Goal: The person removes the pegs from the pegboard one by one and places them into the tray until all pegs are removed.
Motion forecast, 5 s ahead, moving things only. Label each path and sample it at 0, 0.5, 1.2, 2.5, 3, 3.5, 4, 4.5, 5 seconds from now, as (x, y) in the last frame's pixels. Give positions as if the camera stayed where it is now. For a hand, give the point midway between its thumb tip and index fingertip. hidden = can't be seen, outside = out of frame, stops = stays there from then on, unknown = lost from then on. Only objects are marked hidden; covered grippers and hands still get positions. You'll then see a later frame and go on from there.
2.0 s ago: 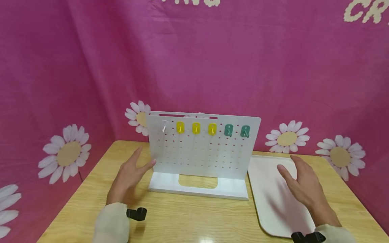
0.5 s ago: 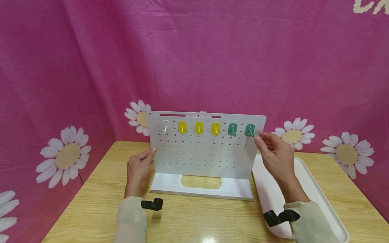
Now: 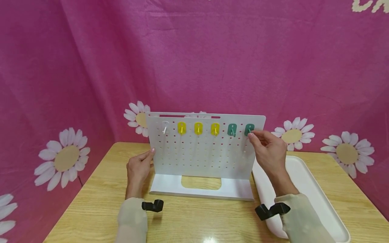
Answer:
green peg hook: (249, 129) (252, 126) (280, 143) (276, 186) stops
green peg hook: (232, 130) (232, 130) (232, 130) (232, 130) (232, 130) (232, 130) (232, 129) (237, 127) (262, 137)
right hand: (251, 133) (253, 130) (279, 148) (273, 169) (252, 144) (236, 136) (234, 134) (241, 133) (266, 142)

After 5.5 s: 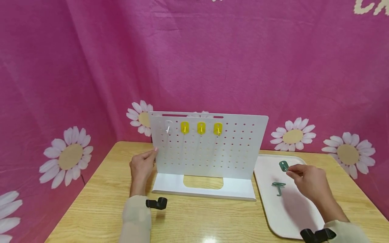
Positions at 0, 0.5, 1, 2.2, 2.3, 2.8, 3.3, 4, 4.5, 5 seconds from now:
green peg hook: (284, 166) (289, 181) stops
yellow peg hook: (218, 129) (218, 129) (218, 129) (218, 129) (218, 129) (218, 128) (219, 127) (247, 133) (278, 153) (285, 177)
right hand: (285, 170) (289, 185) (281, 170) (229, 141) (226, 139) (219, 134) (220, 133) (248, 140) (276, 158) (287, 181)

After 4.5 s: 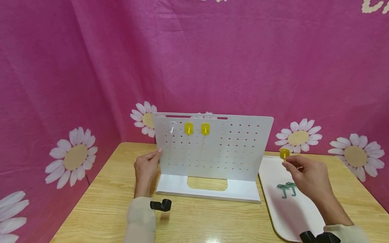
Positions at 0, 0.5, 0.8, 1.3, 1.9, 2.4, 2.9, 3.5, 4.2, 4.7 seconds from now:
yellow peg hook: (284, 155) (291, 179) (291, 183) (292, 188) stops
yellow peg hook: (205, 129) (205, 129) (205, 129) (205, 129) (205, 129) (205, 129) (205, 128) (206, 127) (231, 132) (268, 153)
right hand: (282, 160) (292, 183) (290, 184) (266, 160) (235, 144) (216, 136) (205, 134) (205, 133) (231, 140) (267, 160)

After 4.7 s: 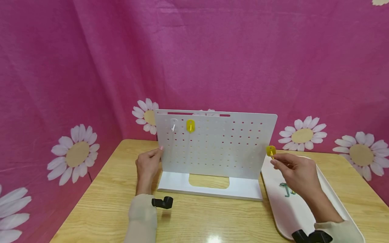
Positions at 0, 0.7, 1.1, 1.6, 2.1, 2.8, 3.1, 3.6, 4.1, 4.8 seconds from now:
yellow peg hook: (271, 151) (281, 182) (280, 178) stops
yellow peg hook: (191, 126) (191, 126) (191, 126) (191, 126) (191, 126) (190, 125) (191, 124) (191, 121) (215, 128) (274, 163)
right hand: (271, 158) (284, 183) (270, 166) (246, 154) (216, 141) (189, 132) (190, 131) (191, 129) (217, 137) (273, 171)

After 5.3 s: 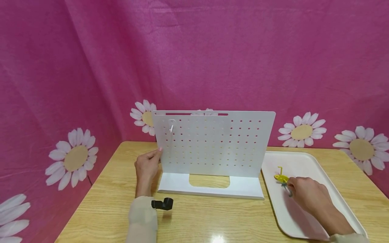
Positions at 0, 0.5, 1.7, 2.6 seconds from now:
white peg hook: (172, 126) (172, 126) (172, 125) (182, 124)
right hand: (288, 186) (253, 166) (172, 133) (182, 133)

